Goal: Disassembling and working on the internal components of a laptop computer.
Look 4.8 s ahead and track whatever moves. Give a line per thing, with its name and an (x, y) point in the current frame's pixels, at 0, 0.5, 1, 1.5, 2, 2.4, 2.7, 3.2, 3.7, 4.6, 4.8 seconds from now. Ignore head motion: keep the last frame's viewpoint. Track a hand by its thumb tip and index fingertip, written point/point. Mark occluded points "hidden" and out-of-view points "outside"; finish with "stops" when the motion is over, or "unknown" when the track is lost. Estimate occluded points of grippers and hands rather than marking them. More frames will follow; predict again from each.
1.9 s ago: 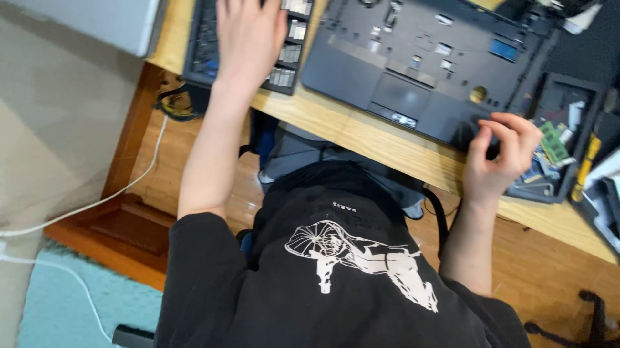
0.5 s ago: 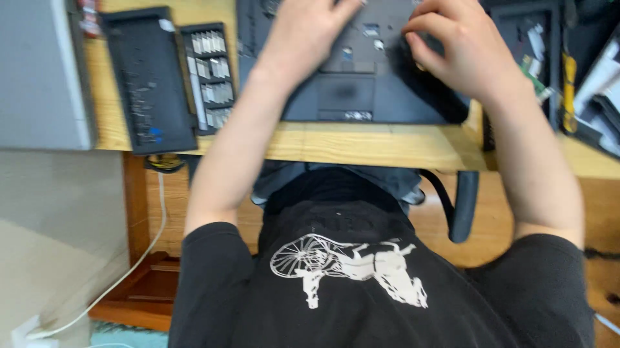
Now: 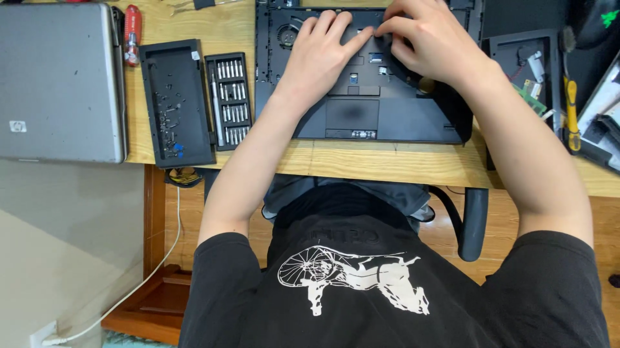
left hand: (344, 48)/(367, 26) (338, 47)/(362, 23) (339, 50)/(362, 29) (337, 51)/(365, 28) (339, 51)/(367, 30) (343, 51)/(359, 33) (340, 50)/(361, 32) (337, 53)/(360, 32) (333, 52)/(357, 35) (370, 116)/(373, 87) (372, 117)/(376, 88)
right hand: (398, 41)/(388, 36) (405, 38)/(379, 34) (419, 34)/(396, 31) (411, 37)/(393, 28) (407, 40)/(392, 29) (407, 41)/(391, 31) (406, 42)/(389, 37) (400, 42)/(383, 37) (402, 42)/(378, 35) (412, 96)/(399, 76) (414, 84)/(395, 70)

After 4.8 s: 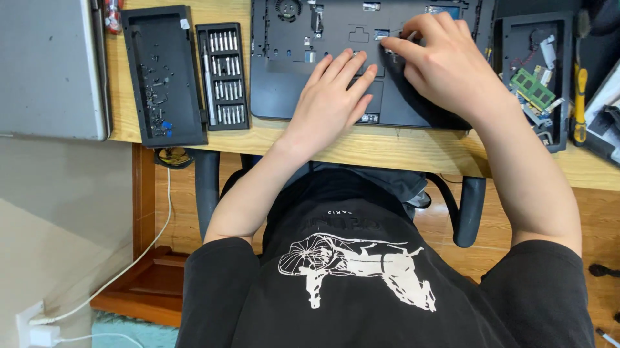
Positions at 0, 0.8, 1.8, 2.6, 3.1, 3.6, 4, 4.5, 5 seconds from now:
left hand: (368, 99)/(372, 67) (372, 86)/(373, 52) (356, 70)/(370, 43) (351, 71)/(370, 45) (282, 59)/(302, 32) (332, 130)/(338, 101) (309, 128)/(300, 85) (323, 93)/(310, 62) (367, 140)/(362, 90)
right hand: (413, 63)/(393, 47) (413, 55)/(399, 48) (416, 57)/(391, 50) (432, 38)/(399, 33) (399, 119)/(387, 95) (391, 131)/(390, 108) (407, 129)/(407, 109) (401, 132)/(406, 113) (370, 134)/(372, 110)

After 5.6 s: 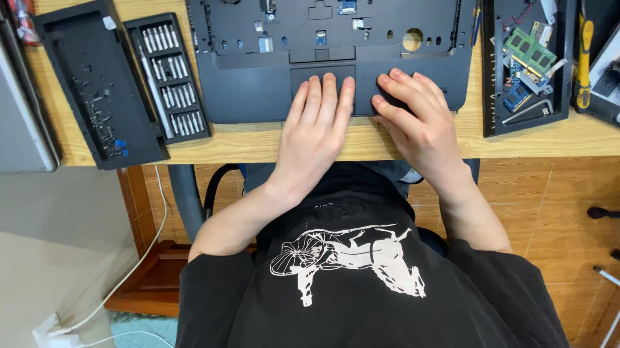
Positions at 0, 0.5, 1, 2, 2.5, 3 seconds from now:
silver precision screwdriver: (157, 98) (157, 98) (157, 98) (217, 111) (250, 119) (368, 137)
left hand: (340, 113)/(346, 76) (335, 120)/(352, 88) (350, 129)/(358, 104) (174, 58)/(157, 40) (216, 125)/(210, 126) (309, 169)/(304, 161)
right hand: (376, 119)/(377, 100) (425, 110)/(428, 93) (401, 124)/(397, 113) (363, 134)/(353, 114) (356, 143)/(351, 116) (372, 142)/(372, 130)

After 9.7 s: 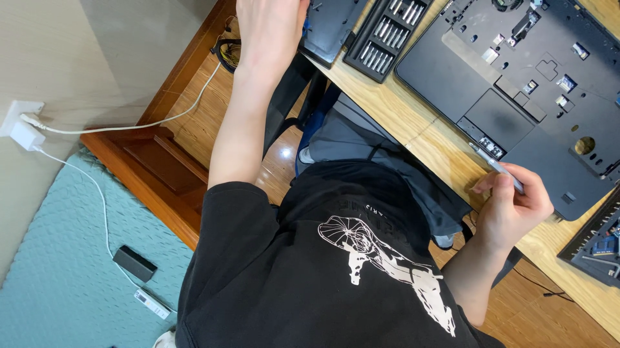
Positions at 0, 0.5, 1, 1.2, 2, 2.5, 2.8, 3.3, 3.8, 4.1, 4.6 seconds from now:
silver precision screwdriver: (498, 168) (498, 169) (497, 168) (490, 160) (495, 155) (482, 151) (491, 166) (497, 169) (500, 167) (522, 165) (573, 170)
right hand: (505, 172)/(498, 170) (503, 172)/(496, 171) (503, 170)/(499, 169) (500, 168)/(500, 160) (496, 166)/(513, 157) (479, 166)/(497, 162) (484, 172)/(497, 165) (490, 179)/(499, 172) (496, 179)/(505, 172) (515, 175)/(526, 169) (562, 176)/(570, 170)

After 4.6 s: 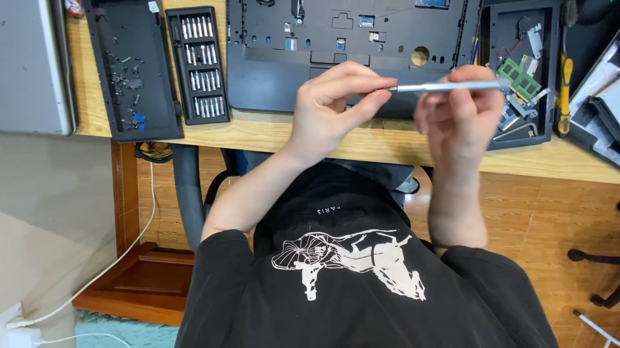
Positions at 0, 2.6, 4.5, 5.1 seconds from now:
silver precision screwdriver: (448, 87) (417, 12) (398, 10) (404, 2)
left hand: (383, 100)/(392, 84) (400, 62)/(405, 27) (399, 63)/(401, 30) (397, 68)/(400, 33)
right hand: (449, 93)/(453, 83) outside/(445, 3) outside outside

